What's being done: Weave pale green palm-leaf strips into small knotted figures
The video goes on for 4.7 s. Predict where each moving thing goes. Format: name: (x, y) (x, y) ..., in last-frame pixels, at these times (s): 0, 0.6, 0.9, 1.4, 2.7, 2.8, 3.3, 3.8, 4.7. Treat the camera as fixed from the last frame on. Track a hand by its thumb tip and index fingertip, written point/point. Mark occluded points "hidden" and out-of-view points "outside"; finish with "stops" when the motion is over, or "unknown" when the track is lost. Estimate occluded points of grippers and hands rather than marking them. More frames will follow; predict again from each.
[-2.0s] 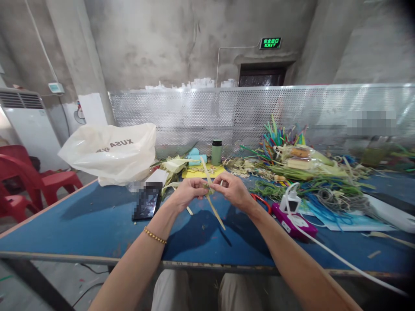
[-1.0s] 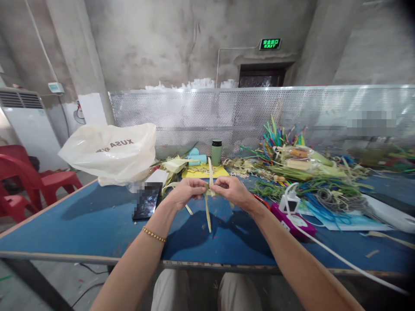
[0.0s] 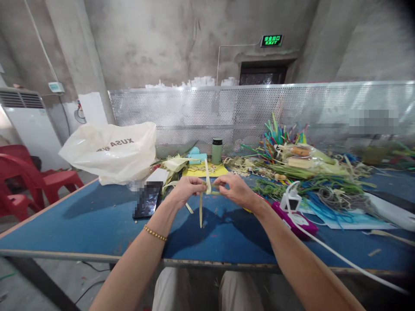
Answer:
right hand: (221, 187)/(214, 188) (225, 187)/(219, 185) (225, 193)/(220, 195) (222, 185)/(221, 187) (226, 180)/(232, 180) (226, 180)/(230, 180) (215, 185)/(211, 187) (211, 184)/(211, 190) (208, 186)/(211, 189)

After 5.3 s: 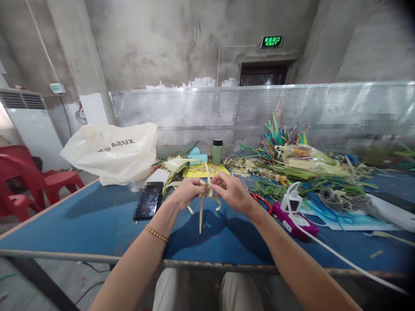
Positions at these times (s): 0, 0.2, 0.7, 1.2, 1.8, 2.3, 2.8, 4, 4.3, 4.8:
pale green knotted palm-leaf strips: (209, 191) (209, 192) (209, 198) (213, 196) (209, 188) (212, 186) (213, 186) (207, 183) (208, 183) (203, 181)
left hand: (210, 192)/(207, 191) (211, 193)/(206, 192) (211, 197)/(206, 197) (215, 202)/(209, 199) (213, 191)/(212, 189) (211, 181)/(213, 185) (214, 185)/(213, 188) (207, 178)/(205, 183) (207, 179)/(205, 183) (203, 176)/(203, 180)
right hand: (211, 186)/(212, 186) (210, 186)/(212, 186) (204, 186)/(205, 187) (194, 177)/(194, 177) (209, 179)/(213, 185) (211, 174)/(215, 181) (213, 171)/(215, 180) (209, 183)/(212, 187) (212, 179)/(214, 185) (207, 182)/(212, 193)

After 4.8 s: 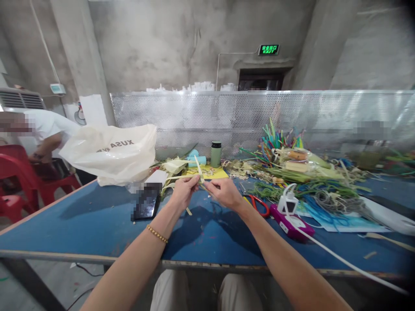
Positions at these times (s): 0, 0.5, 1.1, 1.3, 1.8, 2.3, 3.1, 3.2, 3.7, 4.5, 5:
pale green knotted palm-leaf strips: (202, 181) (201, 181) (201, 180) (202, 180) (203, 180) (211, 188) (211, 187) (209, 185) (207, 183) stops
left hand: (202, 176)/(201, 181) (203, 177)/(201, 180) (201, 176)/(200, 179) (201, 176)/(201, 179) (203, 177)/(202, 181) (212, 186)/(211, 189) (212, 186)/(212, 189) (210, 183)/(208, 188) (208, 181)/(205, 186) stops
right hand: (205, 183)/(210, 194) (201, 186)/(204, 191) (201, 186)/(205, 188) (201, 184)/(206, 188) (201, 184)/(203, 189) (211, 177)/(212, 184) (214, 175)/(214, 185) (212, 180)/(212, 191) (212, 187)/(211, 187) (210, 186)/(212, 189) (208, 185)/(208, 187)

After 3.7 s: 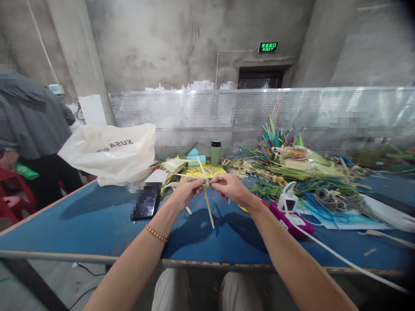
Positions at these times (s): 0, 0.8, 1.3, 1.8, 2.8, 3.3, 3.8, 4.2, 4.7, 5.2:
pale green knotted palm-leaf strips: (206, 182) (205, 183) (204, 183) (206, 183) (211, 183) (211, 194) (211, 192) (212, 194) (212, 192) (205, 181)
left hand: (207, 180)/(205, 185) (205, 178)/(204, 184) (205, 178)/(202, 186) (207, 179)/(203, 188) (212, 184)/(210, 189) (216, 197)/(213, 199) (214, 191)/(210, 197) (217, 195)/(211, 201) (213, 188)/(208, 194) (207, 181)/(205, 182)
right hand: (212, 186)/(211, 186) (210, 185)/(211, 188) (207, 184)/(207, 186) (209, 178)/(212, 184) (211, 174)/(215, 182) (207, 185)/(207, 189) (208, 183)/(211, 187) (208, 183)/(211, 188) (213, 174)/(212, 182) (206, 185)/(208, 191)

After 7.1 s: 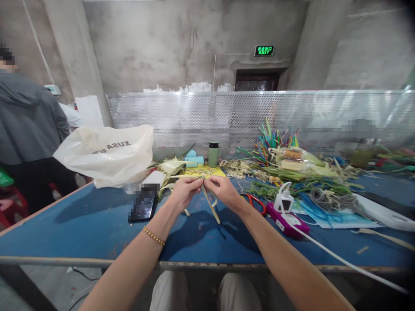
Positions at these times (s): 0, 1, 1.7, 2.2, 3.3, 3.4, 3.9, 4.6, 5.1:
pale green knotted palm-leaf strips: (203, 181) (210, 184) (210, 192) (211, 194) (203, 183) stops
left hand: (205, 182)/(205, 182) (211, 187)/(210, 191) (212, 194)/(210, 197) (214, 195)/(208, 199) (204, 181)/(204, 182) (206, 183)/(207, 183) (203, 179)/(202, 180) (201, 179)/(200, 179) (204, 181)/(204, 183)

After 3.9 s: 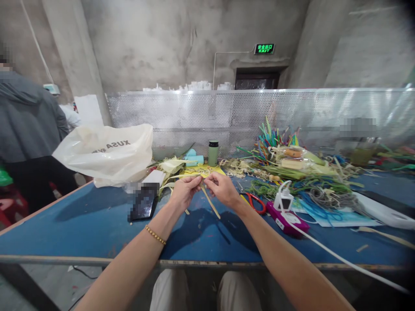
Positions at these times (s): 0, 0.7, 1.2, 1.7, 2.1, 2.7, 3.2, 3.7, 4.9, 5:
pale green knotted palm-leaf strips: (202, 181) (199, 180) (201, 182) (200, 182) (207, 183) (206, 186) (207, 187) (202, 180) (206, 185) (205, 184)
left hand: (203, 178)/(202, 179) (200, 178)/(199, 178) (204, 180)/(204, 182) (201, 177)/(201, 178) (208, 184)/(208, 189) (212, 187)/(210, 187) (212, 191)/(208, 195) (206, 182)/(204, 183) (210, 185)/(209, 189) (207, 182)/(207, 184)
right hand: (205, 181)/(207, 185) (204, 180)/(205, 188) (202, 185)/(206, 191) (201, 186)/(205, 193) (212, 172)/(211, 177) (209, 180)/(206, 183) (207, 184)/(205, 184) (212, 171)/(212, 180) (207, 179)/(211, 186) (209, 175)/(211, 182)

